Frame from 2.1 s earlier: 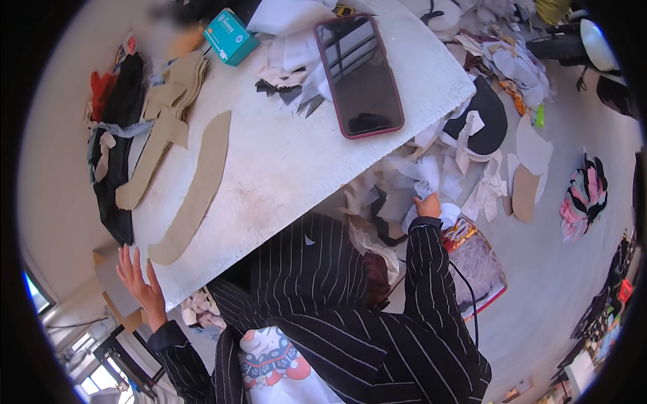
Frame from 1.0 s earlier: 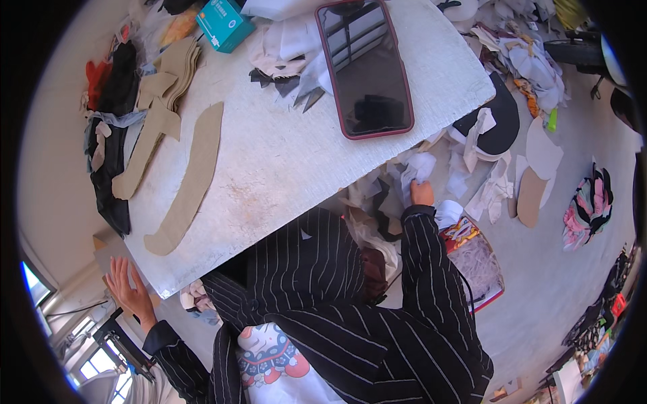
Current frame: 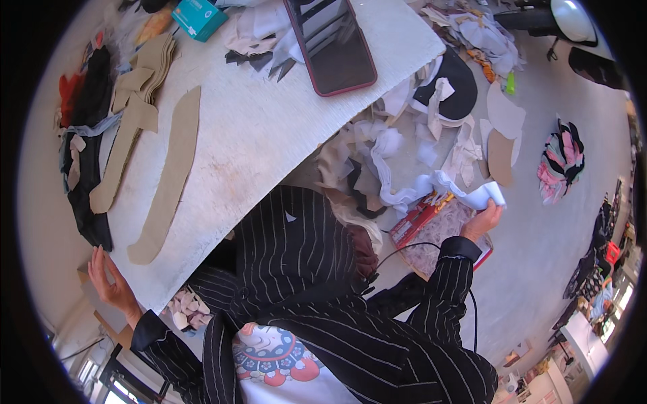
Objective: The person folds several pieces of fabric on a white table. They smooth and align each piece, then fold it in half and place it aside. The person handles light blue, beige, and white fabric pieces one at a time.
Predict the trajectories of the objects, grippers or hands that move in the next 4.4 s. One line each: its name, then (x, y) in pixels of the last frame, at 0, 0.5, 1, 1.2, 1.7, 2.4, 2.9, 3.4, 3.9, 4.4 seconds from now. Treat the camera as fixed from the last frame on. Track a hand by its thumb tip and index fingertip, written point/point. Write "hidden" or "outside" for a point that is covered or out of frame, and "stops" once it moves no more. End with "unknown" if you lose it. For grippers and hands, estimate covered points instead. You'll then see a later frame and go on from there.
white curved fabric strip: (437, 183) (386, 146) (214, 200) (178, 206) (243, 211) (250, 231) (231, 222) (235, 217) stops
left hand: (105, 259)/(100, 249) (250, 262)/(253, 215) (144, 224)/(153, 206) (132, 236)/(127, 219) (157, 279)/(130, 240) (176, 321)/(176, 309) (171, 277)/(168, 268) (158, 279)/(147, 270) (142, 289)/(134, 284) (133, 302)/(129, 297)
right hand: (492, 200)/(494, 193) (382, 190)/(379, 131) (207, 246)/(190, 196) (187, 254)/(156, 222) (158, 262)/(164, 237) (262, 62)/(270, 29) (242, 140)/(257, 134) (274, 104)/(270, 85) (372, 151)/(372, 147) (359, 151)/(362, 147)

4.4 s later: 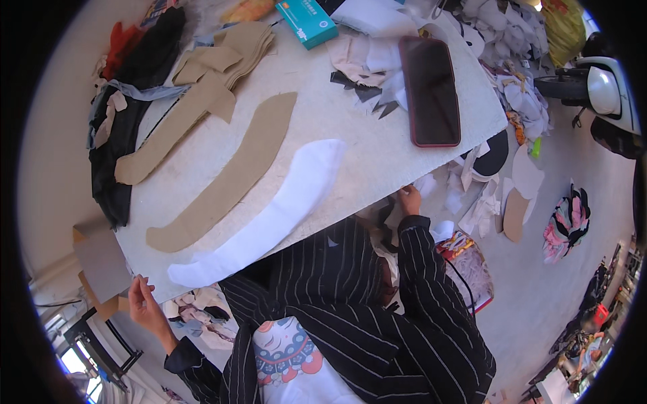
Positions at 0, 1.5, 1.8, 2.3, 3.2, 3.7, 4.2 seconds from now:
sheer white interfacing strip: hidden (202, 268) (178, 299) (188, 295) (160, 288) (131, 299) (155, 290)
sheer white interfacing strip: hidden (364, 105) (428, 91) (381, 110) stops
left hand: (142, 282)/(138, 275) (199, 291)/(212, 262) (182, 316)/(186, 280) (178, 308)/(185, 296) (152, 295)/(127, 279) (144, 296)/(124, 284) (122, 285)/(120, 270)
right hand: (396, 189)/(398, 185) (414, 97)/(403, 78) (482, 93)/(479, 66) (189, 284)/(194, 273) (157, 291)/(148, 252) (86, 283)/(83, 254) (179, 296)/(181, 283)

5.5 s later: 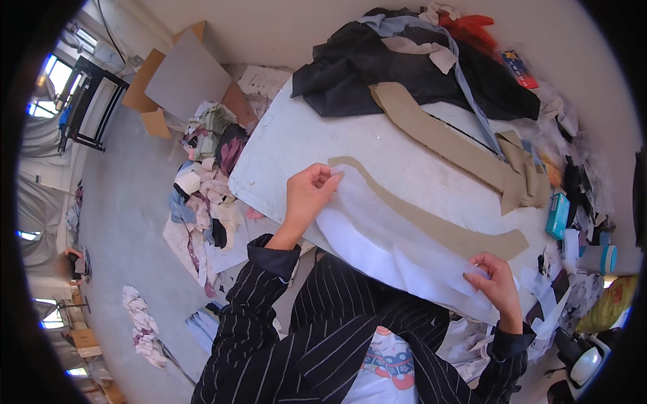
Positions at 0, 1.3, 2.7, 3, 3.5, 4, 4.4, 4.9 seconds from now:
sheer white interfacing strip: (399, 242) (410, 212) (435, 221) (423, 213) (431, 213) (426, 216) (434, 217) (434, 217)
beige curved fabric strip: (518, 172) (518, 172) (518, 172) (518, 172) (518, 172) (518, 172) (518, 167) (529, 141)
left hand: (339, 175)/(337, 177) (354, 197)/(361, 166) (416, 271)/(441, 231) (424, 277)/(453, 241) (422, 276)/(453, 240) (439, 277)/(463, 244) (413, 207)/(425, 193) (411, 180)/(421, 173)
right hand: (466, 278)/(470, 268) (467, 240)/(472, 229) (493, 243)/(503, 229) (497, 243)/(509, 228) (522, 232)/(518, 231) (518, 221)/(518, 222) (519, 156)/(528, 145) (549, 121)/(547, 125)

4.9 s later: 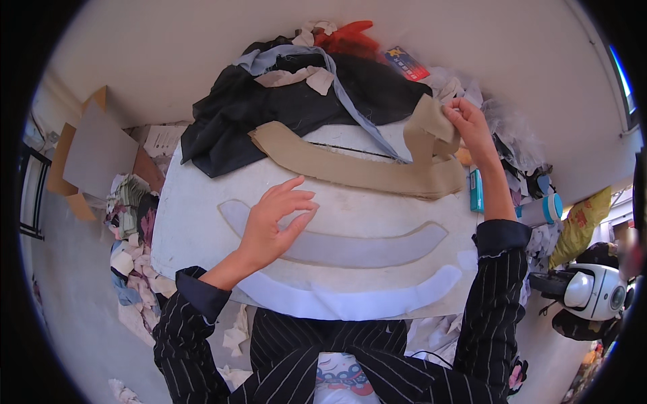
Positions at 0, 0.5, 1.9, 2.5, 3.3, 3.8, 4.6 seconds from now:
beige curved fabric strip: (425, 136) (422, 153) (378, 258) (320, 275) (307, 247) (312, 250) (325, 250)
left hand: (306, 219)/(313, 208) (443, 143)/(438, 98) (344, 235)/(343, 221) (239, 231)/(239, 230) (229, 207)/(225, 207) (259, 251)/(261, 220) (313, 293)/(317, 248)
right hand: (444, 107)/(444, 112) (439, 115)/(442, 115) (377, 272)/(370, 228) (373, 300)/(368, 273) (367, 270)/(361, 246) (367, 265)/(363, 240) (369, 250)/(367, 226)

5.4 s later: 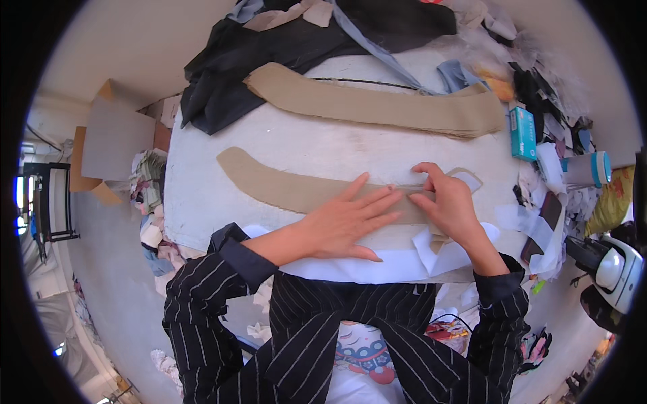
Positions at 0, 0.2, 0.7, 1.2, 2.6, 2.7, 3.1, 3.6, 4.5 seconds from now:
white curved fabric strip: (364, 271) (364, 271) (364, 271) (364, 271) (379, 264) (381, 265) (389, 265) stops
sheer white interfacing strip: (536, 227) (536, 227) (536, 227) (536, 227) (536, 227) (536, 227) (530, 225) (550, 226) (423, 231)
right hand: (416, 201)/(419, 173) (455, 211)/(455, 185) (455, 185)/(465, 158) (463, 187)/(469, 180) (481, 276)/(489, 275) (498, 270)/(503, 269) (537, 228)/(544, 222) (555, 222)/(556, 222) (433, 261)/(424, 246)

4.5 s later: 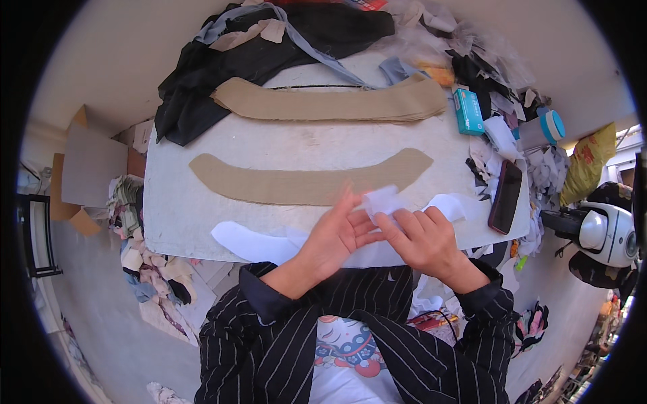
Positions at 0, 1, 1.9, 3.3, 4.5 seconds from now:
sheer white interfacing strip: (379, 203) (343, 200) (449, 199) (296, 222) (284, 189)
left hand: (355, 198)/(376, 192) (319, 169)/(328, 178) (405, 203)/(434, 196) (235, 199)/(237, 199) (217, 182)/(205, 158)
right hand: (395, 232)/(383, 216) (369, 218)/(372, 220) (472, 184)/(473, 162) (357, 226)/(348, 199) (350, 198)/(343, 173)

